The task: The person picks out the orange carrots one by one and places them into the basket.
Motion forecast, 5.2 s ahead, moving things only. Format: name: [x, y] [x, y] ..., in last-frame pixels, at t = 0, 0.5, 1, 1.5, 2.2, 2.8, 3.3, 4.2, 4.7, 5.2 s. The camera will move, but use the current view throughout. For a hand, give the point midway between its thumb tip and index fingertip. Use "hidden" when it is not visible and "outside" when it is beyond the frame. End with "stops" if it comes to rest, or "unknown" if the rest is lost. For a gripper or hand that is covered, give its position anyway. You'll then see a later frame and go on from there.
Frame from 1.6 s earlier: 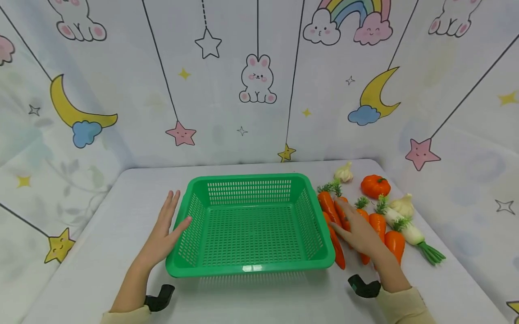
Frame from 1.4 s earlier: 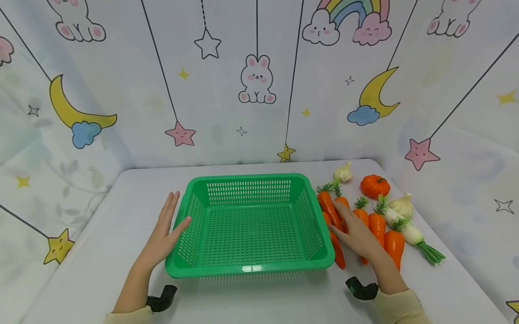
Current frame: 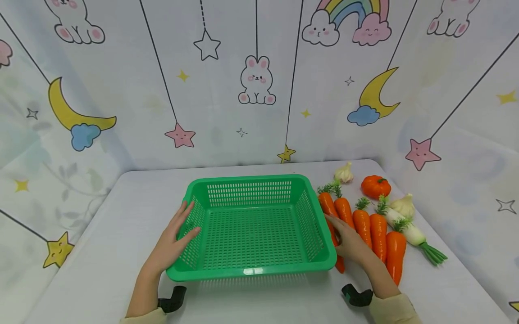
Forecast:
orange carrot with green top: [334, 240] [334, 235] [342, 225] [333, 213] [291, 209] [260, 215] [241, 219] [222, 231] [216, 237] [213, 239]
right hand: [326, 232] [329, 229] [339, 216] [331, 201] [287, 199] [254, 209] [234, 214] [215, 225] [211, 226] [209, 227]

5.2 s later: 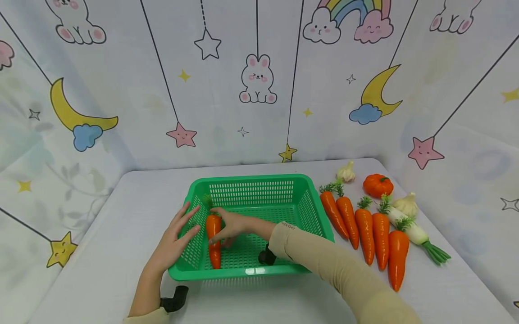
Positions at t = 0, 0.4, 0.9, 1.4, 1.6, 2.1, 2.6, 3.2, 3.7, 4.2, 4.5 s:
right hand: [210, 226] [213, 223] [229, 213] [255, 206] [272, 199] [310, 188] [326, 187] [332, 192] [331, 199] [327, 201] [324, 202]

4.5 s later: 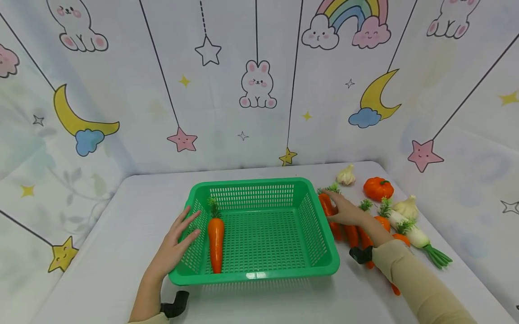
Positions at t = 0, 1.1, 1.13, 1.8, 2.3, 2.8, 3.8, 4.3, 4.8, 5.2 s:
orange carrot with green top: [330, 213] [327, 211] [327, 211] [333, 203] [324, 199] [302, 197] [247, 211] [239, 217] [234, 225] [236, 227]
right hand: [325, 205] [325, 206] [325, 206] [335, 196] [326, 189] [303, 188] [245, 203] [236, 210] [230, 219] [231, 222]

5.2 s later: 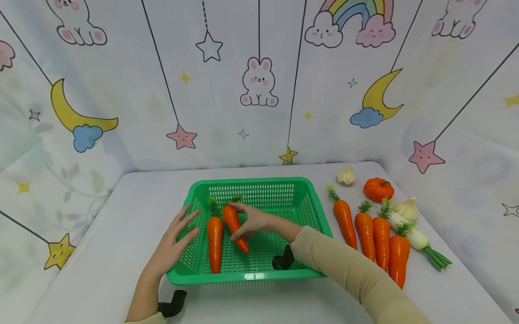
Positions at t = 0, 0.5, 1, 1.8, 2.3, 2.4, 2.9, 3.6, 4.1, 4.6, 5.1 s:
orange carrot with green top: [235, 227] [228, 237] stops
orange carrot with green top: [345, 222] [345, 222] [345, 222] [345, 222] [345, 222] [345, 222] [345, 222] [345, 222] [345, 222] [342, 231] [336, 230]
right hand: [231, 221] [232, 226] [232, 228] [257, 215] [290, 205] [297, 203] [327, 196] [345, 200] [345, 204] [341, 209] [336, 214]

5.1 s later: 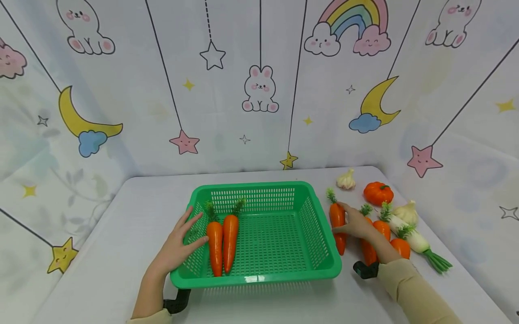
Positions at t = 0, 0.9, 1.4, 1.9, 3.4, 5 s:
orange carrot with green top: [338, 226] [340, 221] [340, 210] [320, 202] [256, 220] [246, 242]
right hand: [337, 217] [342, 209] [343, 196] [322, 188] [252, 208] [241, 231]

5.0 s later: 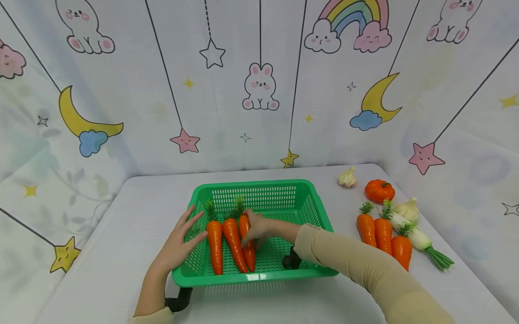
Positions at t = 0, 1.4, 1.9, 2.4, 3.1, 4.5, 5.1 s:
orange carrot with green top: [367, 231] [367, 231] [367, 231] [367, 231] [367, 231] [344, 242] [341, 242]
right hand: [242, 230] [261, 206] [297, 203] [337, 204] [366, 210] [349, 228] [333, 233]

